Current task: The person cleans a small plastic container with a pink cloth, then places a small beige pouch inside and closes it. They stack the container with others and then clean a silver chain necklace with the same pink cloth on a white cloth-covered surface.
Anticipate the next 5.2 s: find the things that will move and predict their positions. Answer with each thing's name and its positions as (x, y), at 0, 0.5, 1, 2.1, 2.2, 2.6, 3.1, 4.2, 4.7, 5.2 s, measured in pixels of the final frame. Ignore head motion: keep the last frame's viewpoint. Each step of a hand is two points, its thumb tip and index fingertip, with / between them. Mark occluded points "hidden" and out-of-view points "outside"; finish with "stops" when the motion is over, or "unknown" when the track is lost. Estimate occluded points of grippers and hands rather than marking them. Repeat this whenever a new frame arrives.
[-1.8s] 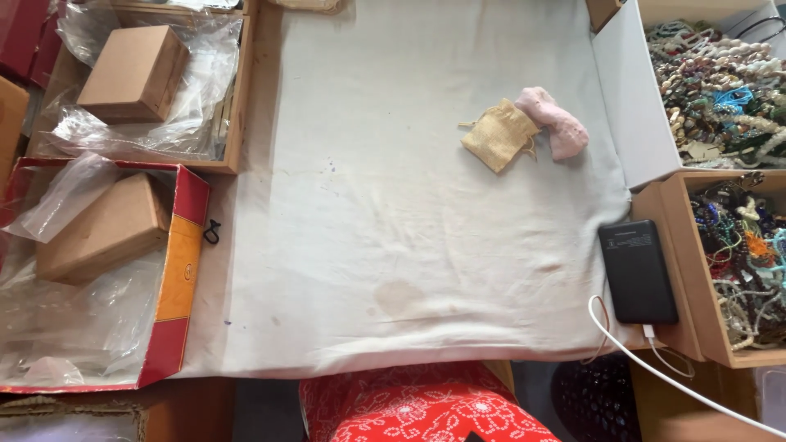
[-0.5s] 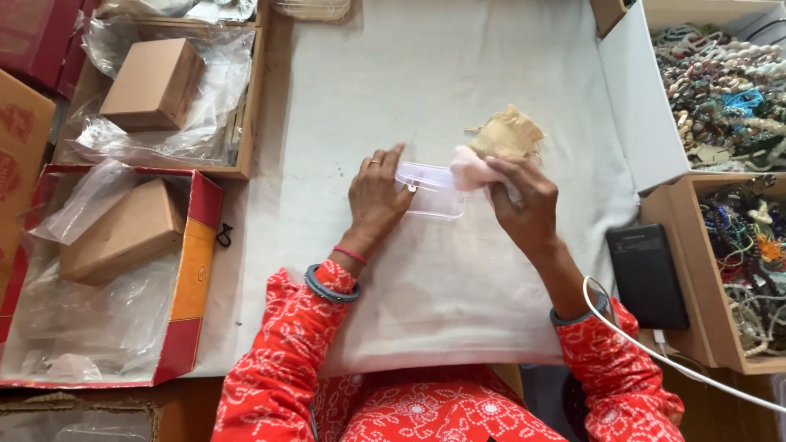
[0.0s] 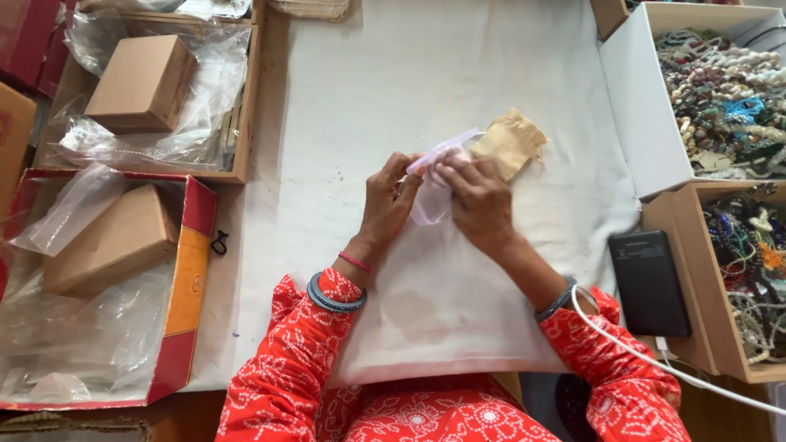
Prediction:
clear plastic container with hinged lid: (437, 174) (436, 168) (415, 159) (452, 176) (451, 177) (446, 186) (448, 186) (413, 151) (445, 161) (468, 174)
pink cloth: (447, 167) (433, 177) (430, 184) (440, 156) (434, 170) (458, 171) (469, 147) (482, 170) (488, 166) (494, 162)
left hand: (419, 165)/(421, 161) (420, 171)/(427, 153) (387, 153)/(403, 141) (432, 202)/(434, 162) (433, 201)/(434, 160) (428, 194)/(425, 147) (435, 196)/(427, 155) (405, 164)/(389, 131) (429, 177)/(433, 149) (444, 193)/(457, 161)
right hand: (452, 179)/(441, 168) (458, 188)/(439, 168) (448, 192)/(430, 183) (453, 179)/(441, 158) (448, 189)/(430, 175) (475, 179)/(460, 177) (485, 165)/(470, 146) (491, 169)/(485, 154) (425, 203)/(421, 184) (451, 198)/(450, 192)

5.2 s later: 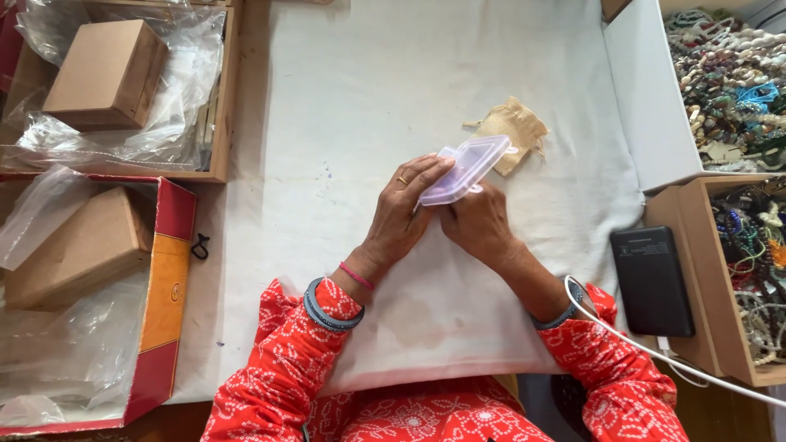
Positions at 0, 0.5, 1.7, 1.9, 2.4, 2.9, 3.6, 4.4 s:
clear plastic container with hinged lid: (462, 172) (371, 136) (406, 159) (441, 191) (415, 168) (378, 141) (419, 157) (426, 163)
pink cloth: (482, 171) (481, 169) (466, 186) (457, 197) (465, 187) (443, 209) (431, 212) (474, 174)
left hand: (437, 192)/(450, 159) (337, 139)/(367, 125) (374, 144)/(400, 129) (412, 168)/(421, 133) (389, 154)/(405, 135) (346, 141)/(367, 141) (407, 172)/(410, 190) (421, 183)/(429, 192)
right hand: (443, 195)/(442, 189) (494, 164)/(486, 150) (472, 178)/(467, 161) (481, 176)/(462, 156) (476, 182)/(462, 164) (450, 207)/(439, 178) (430, 210)/(427, 185) (471, 168)/(465, 147)

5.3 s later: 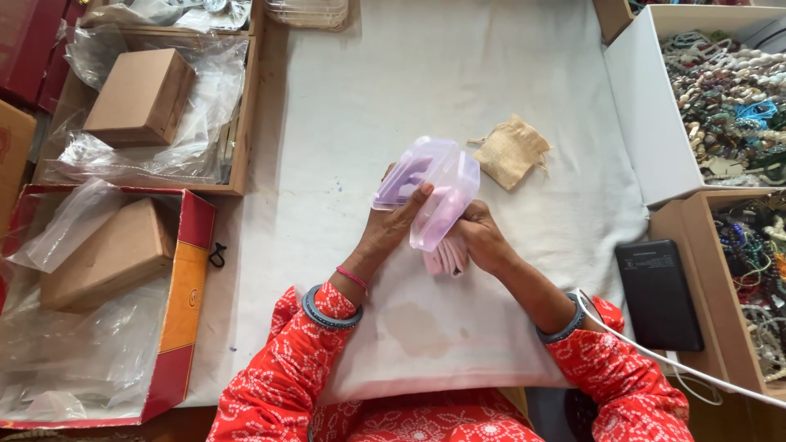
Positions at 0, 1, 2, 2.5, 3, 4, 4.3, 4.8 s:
clear plastic container with hinged lid: (432, 189) (431, 194) (434, 197) (439, 200) (434, 207) (436, 206) (421, 194) (414, 182)
pink cloth: (446, 246) (433, 196) (439, 210) (515, 169) (444, 194) (459, 199) (445, 189) (448, 199)
left hand: (430, 185)/(427, 164) (438, 217)/(440, 201) (432, 218)/(443, 180) (419, 212)/(433, 176) (428, 210)/(400, 149) (417, 194)/(392, 152) (403, 177)/(397, 152) (407, 194)/(408, 144)
right hand: (442, 221)/(431, 219) (444, 207)/(439, 178) (458, 216)/(437, 202) (523, 164)/(524, 146) (441, 207)/(426, 193) (480, 200)/(456, 194) (466, 204)/(446, 183) (463, 198)/(447, 183)

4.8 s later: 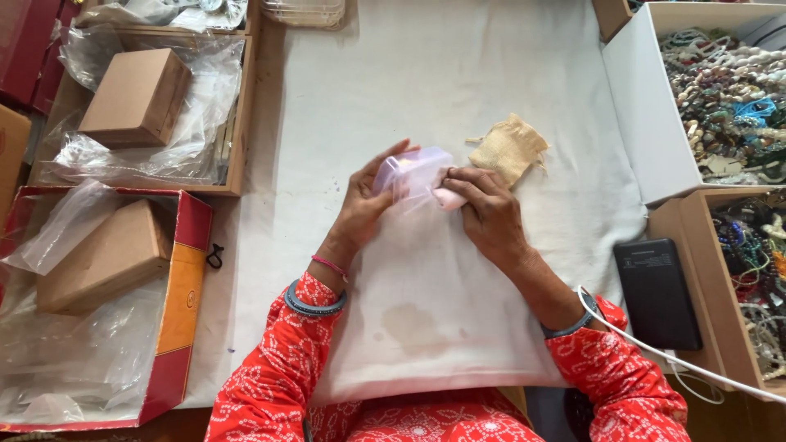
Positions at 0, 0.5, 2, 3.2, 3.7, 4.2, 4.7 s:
clear plastic container with hinged lid: (414, 179) (418, 184) (428, 182) (416, 172) (415, 162) (415, 160) (439, 190)
pink cloth: (448, 196) (441, 204) (475, 190) (452, 197) (423, 214) (508, 163) (597, 151)
left hand: (408, 191)/(408, 140) (432, 201)/(419, 147) (429, 193)/(420, 176) (388, 169)/(401, 155) (396, 174)/(404, 151) (391, 167)/(394, 146) (395, 165)/(428, 168)
right hand: (464, 196)/(447, 180) (455, 200)/(440, 185) (477, 183)/(465, 168) (461, 198)/(455, 177) (442, 223)/(416, 203) (520, 165)/(510, 161) (461, 195)/(463, 149)

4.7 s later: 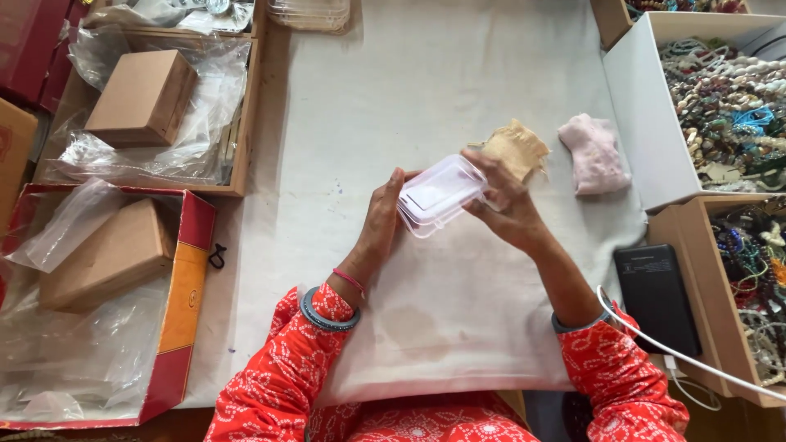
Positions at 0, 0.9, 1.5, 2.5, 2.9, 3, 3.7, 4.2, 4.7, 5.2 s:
clear plastic container with hinged lid: (441, 194) (447, 194) (448, 194) (450, 176) stops
small beige drawstring pouch: (515, 150) (515, 150) (515, 150) (533, 159) (463, 185) (451, 189) (430, 193) (446, 194) (437, 194) (446, 191)
left hand: (397, 169)/(428, 172) (410, 192)/(406, 160) (439, 210)/(429, 181) (450, 228)/(425, 168) (446, 227)/(420, 161) (449, 227)/(420, 162) (447, 225)/(410, 158) (452, 229)/(414, 163) (443, 219)/(429, 176) (444, 212)/(441, 179)
right hand: (461, 200)/(463, 154) (475, 178)/(474, 178) (478, 177)/(475, 182) (543, 158)/(548, 157) (492, 183)/(508, 167) (470, 189)/(481, 171) (460, 190)/(467, 189) (470, 199)/(484, 201) (460, 198)/(457, 177) (457, 201)/(460, 198)

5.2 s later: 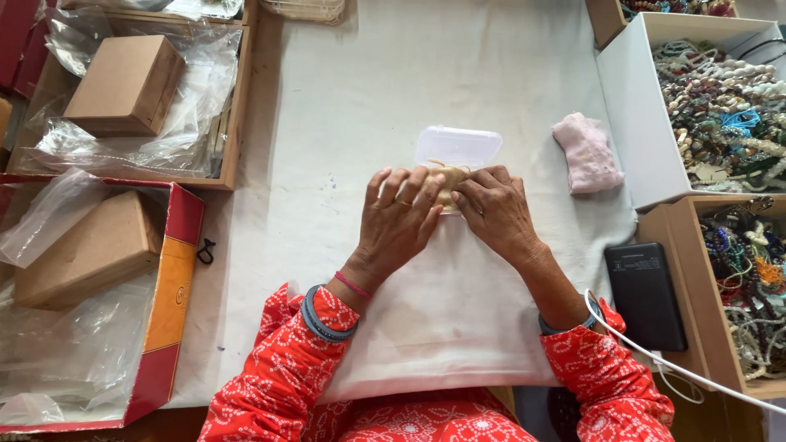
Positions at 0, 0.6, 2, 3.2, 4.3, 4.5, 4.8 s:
left hand: (441, 206)/(439, 173) (449, 223)/(437, 187) (440, 220)/(437, 188) (442, 222)/(436, 182) (426, 202)/(434, 182) (423, 209)/(434, 198) (425, 208)/(434, 198)
right hand: (454, 196)/(457, 193) (463, 181)/(460, 160) (471, 222)/(474, 210) (466, 193)/(468, 186) (464, 200)/(469, 187) (474, 200)/(472, 186) (463, 218)/(464, 203)

